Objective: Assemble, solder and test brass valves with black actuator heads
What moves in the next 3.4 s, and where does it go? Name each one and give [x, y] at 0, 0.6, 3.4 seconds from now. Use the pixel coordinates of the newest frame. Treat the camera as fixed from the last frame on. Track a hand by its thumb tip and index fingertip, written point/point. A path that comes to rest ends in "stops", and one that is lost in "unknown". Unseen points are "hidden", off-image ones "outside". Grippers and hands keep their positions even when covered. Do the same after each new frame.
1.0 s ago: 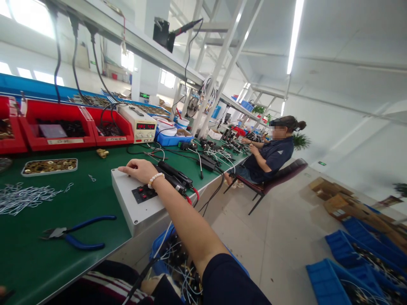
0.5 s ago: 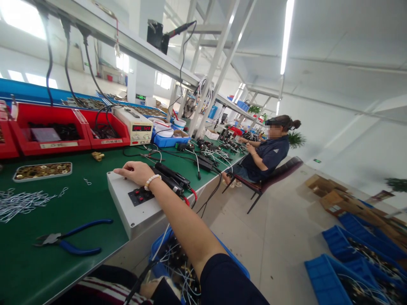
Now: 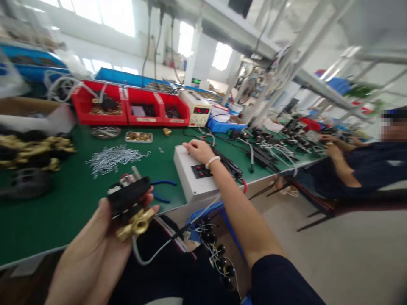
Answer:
brass valve with fitted black actuator and cable: hidden [132, 203] [222, 246]
right hand: [180, 144]/[187, 154] [181, 150]/[184, 150] outside/[352, 244]

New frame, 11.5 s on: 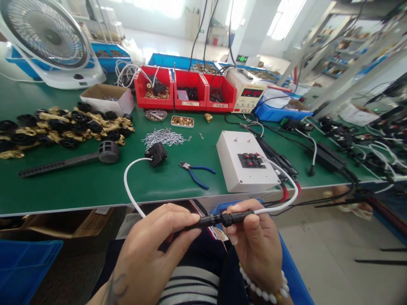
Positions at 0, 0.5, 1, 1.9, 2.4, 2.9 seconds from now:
open black actuator head with white cable: [156, 154] [157, 154] [156, 154] [157, 157] [158, 158] [174, 173]
white test lead with black connector: [280, 208] [283, 208] [274, 209] [244, 206] stops
left hand: [190, 224]/[198, 222] [195, 226]/[204, 225] [203, 232]/[207, 233] [176, 156]/[164, 143] [164, 165]/[150, 145] [153, 164]/[182, 160]
right hand: [250, 213]/[233, 211] [249, 214]/[236, 209] [233, 222]/[222, 219] [258, 138]/[257, 133] [237, 135]/[233, 138] [236, 137]/[234, 146]

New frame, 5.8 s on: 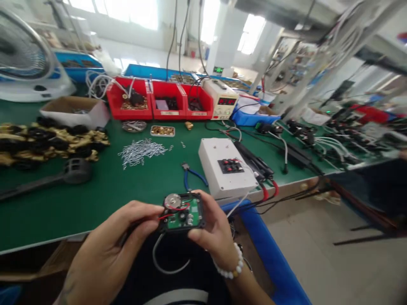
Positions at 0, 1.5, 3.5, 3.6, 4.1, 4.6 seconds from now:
open black actuator head with white cable: [181, 213] [174, 224] hidden hidden [135, 190] [135, 190]
brass valve with round black mount: hidden hidden [151, 200] [153, 205] [149, 203] [134, 214]
left hand: [150, 228]/[153, 213] [156, 218]/[165, 216] [157, 213]/[137, 164] [158, 218]/[140, 170] [145, 206]/[155, 198] [132, 213]/[152, 206]
right hand: [185, 236]/[189, 194] [168, 251]/[172, 200] [175, 304]/[163, 283] [175, 245]/[167, 219] [174, 182]/[184, 176] [188, 173]/[179, 182]

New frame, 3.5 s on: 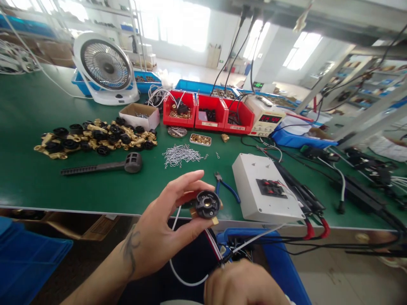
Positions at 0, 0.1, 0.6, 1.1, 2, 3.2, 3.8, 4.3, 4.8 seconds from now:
brass valve with round black mount: [206, 207] [209, 212] [194, 207] [184, 214] [184, 216] [186, 234] [184, 232] stops
blue-handled cutting pliers: [223, 186] [223, 186] [219, 182] [221, 188] [265, 254] [231, 241] [229, 241] [226, 241] [226, 237]
left hand: [206, 220]/[202, 172] [207, 225]/[205, 178] [192, 209]/[199, 204] [186, 213]/[197, 211] [200, 221]/[195, 192] [207, 237]/[201, 222] [208, 233]/[200, 223] [205, 235]/[196, 232] [205, 229]/[196, 228]
right hand: outside/[206, 290] [224, 257]/[212, 228] [211, 192]/[219, 188] [229, 187]/[217, 194] [237, 262]/[228, 232] [214, 227]/[208, 258] [212, 227]/[205, 257] [209, 228]/[203, 258] [212, 220]/[208, 252]

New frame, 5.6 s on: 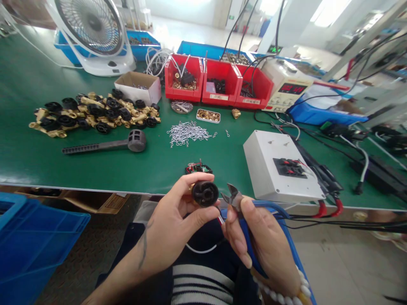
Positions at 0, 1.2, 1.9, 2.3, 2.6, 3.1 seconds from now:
brass valve with round black mount: [203, 194] [193, 203] [199, 198] [198, 196] [204, 202] [202, 201]
blue-handled cutting pliers: [248, 213] [240, 220] [248, 194] [225, 168] [229, 169] [229, 169]
left hand: [220, 207]/[213, 179] [226, 216]/[207, 189] [223, 215]/[209, 187] [219, 206]/[210, 187] [220, 204]/[213, 186] [220, 208]/[213, 188]
right hand: [242, 194]/[227, 220] [230, 206]/[216, 235] [240, 178]/[223, 195] [223, 171]/[224, 169] [220, 200]/[217, 213] [224, 202]/[220, 213]

